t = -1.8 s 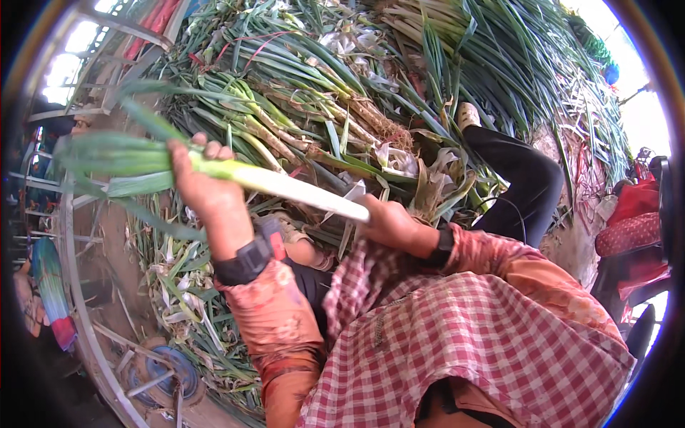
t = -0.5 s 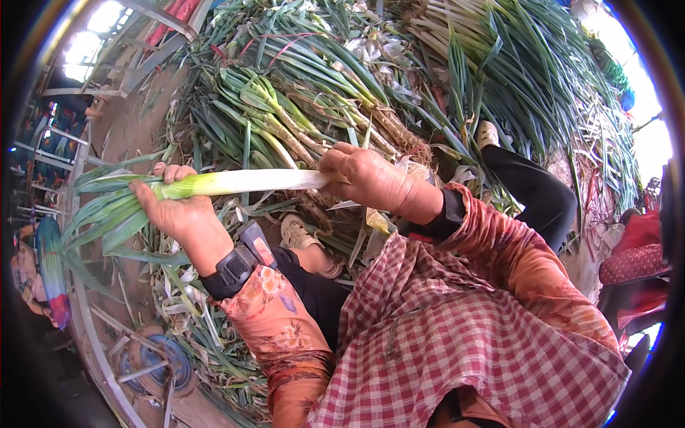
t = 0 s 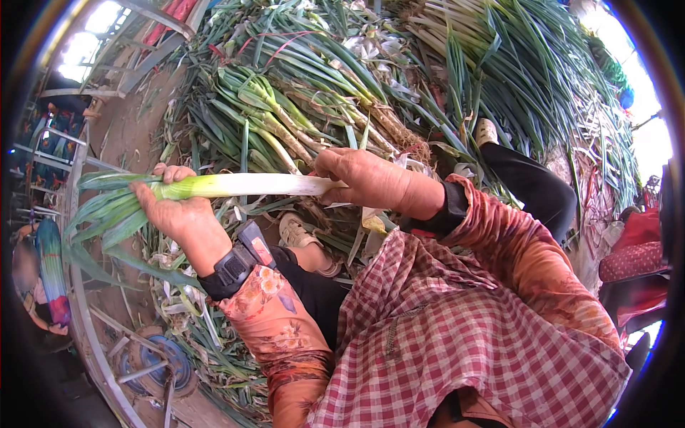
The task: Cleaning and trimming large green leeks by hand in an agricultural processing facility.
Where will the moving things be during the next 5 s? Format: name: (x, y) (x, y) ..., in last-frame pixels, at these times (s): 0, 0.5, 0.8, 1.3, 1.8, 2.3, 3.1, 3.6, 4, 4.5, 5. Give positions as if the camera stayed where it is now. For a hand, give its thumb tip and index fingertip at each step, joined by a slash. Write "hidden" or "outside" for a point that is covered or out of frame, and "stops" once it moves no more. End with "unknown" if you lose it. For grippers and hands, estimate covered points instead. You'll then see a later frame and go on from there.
peeled leek with white stalk: (214, 185) (211, 187) (218, 184) (226, 190) (239, 202) (212, 214) (213, 211) (217, 217) (205, 217) (216, 198) (220, 198)
left hand: (132, 185)/(152, 172) (136, 183)/(149, 174) (121, 208)/(129, 202) (126, 221)/(144, 206) (128, 216)/(144, 208) (98, 247)/(117, 208) (108, 238)/(131, 202) (105, 236)/(124, 201) (111, 243)/(126, 217) (134, 213)/(159, 178) (138, 205)/(166, 173)
right hand: (328, 200)/(324, 177) (330, 210)/(329, 200) (421, 213)/(412, 208) (335, 183)/(331, 166) (434, 184)/(433, 181) (413, 152)/(418, 141) (340, 204)/(344, 198) (347, 201)/(360, 205) (395, 165)/(396, 170) (319, 198)/(312, 197) (317, 201)/(318, 206)

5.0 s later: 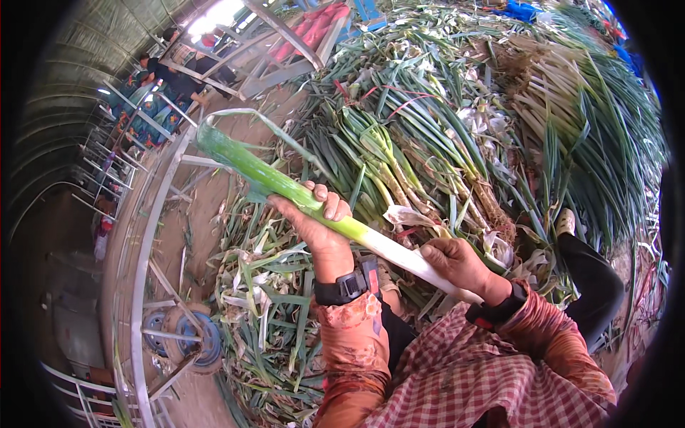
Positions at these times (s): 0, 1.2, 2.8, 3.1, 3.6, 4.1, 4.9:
peeled leek with white stalk: (348, 227) (349, 245) (444, 190) (447, 203) (447, 206) (455, 207) (449, 207)
left hand: (268, 205)/(308, 190) (276, 214)/(289, 209) (430, 230)/(436, 243) (446, 233)/(449, 251) (467, 241)/(458, 253) (459, 238)/(463, 253) (425, 249)/(421, 248)
right hand: (425, 254)/(421, 258) (495, 250)/(497, 250) (470, 266)/(473, 267) (468, 277)/(472, 280) (466, 291)/(476, 284) (490, 256)/(475, 280) (483, 261)/(476, 279)

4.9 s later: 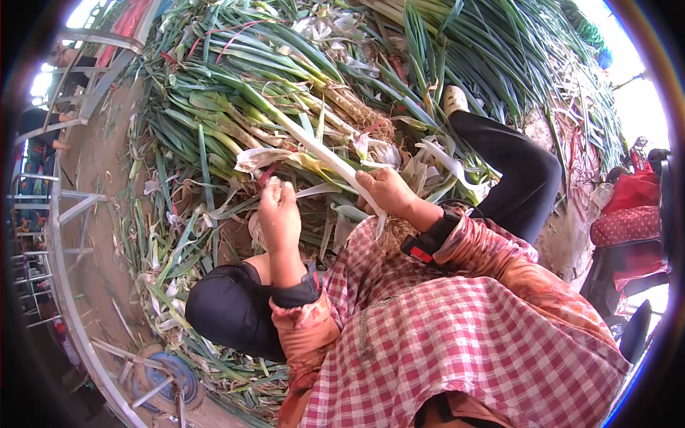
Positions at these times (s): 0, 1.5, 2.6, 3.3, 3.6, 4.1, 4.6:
peeled leek with white stalk: (294, 131) (300, 134) (165, 172) (187, 178) (248, 160) (215, 164) (235, 166)
left hand: (286, 187)/(284, 188) (325, 154)/(338, 159) (128, 164)/(136, 162) (132, 156)/(142, 145) (231, 127)/(244, 125) (157, 137)/(177, 146) (199, 136)/(213, 150)
right hand: (360, 175)/(361, 196) (370, 182)/(371, 187) (430, 193)/(432, 195) (411, 156)/(405, 165) (382, 138)/(361, 132) (371, 198)/(370, 181) (335, 196)/(343, 178)

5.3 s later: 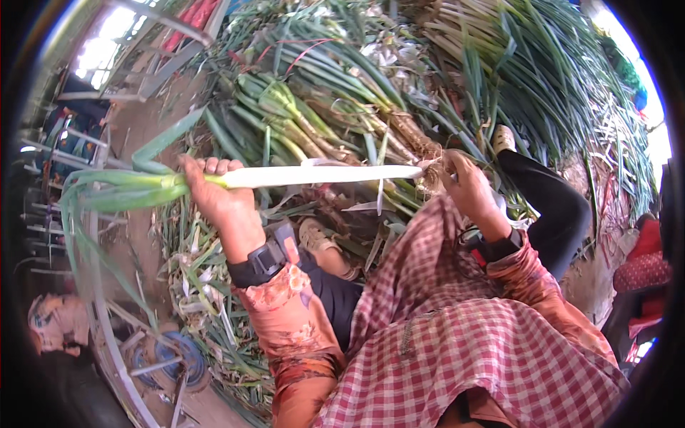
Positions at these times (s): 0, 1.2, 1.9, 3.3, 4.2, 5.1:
peeled leek with white stalk: (236, 178) outside hidden hidden hidden hidden
leek with dirty brown skin: hidden hidden hidden (435, 95) (352, 160) (379, 163)
left hand: (182, 160)/(199, 172) (371, 149)/(377, 150) (385, 196)/(390, 200) (409, 180)/(405, 188) (404, 216)/(400, 224) (361, 159)/(362, 164)
right hand: (437, 186)/(445, 164) outside (444, 138)/(445, 143) (538, 211)/(517, 194) (417, 209)/(409, 198) (459, 223)/(441, 214)

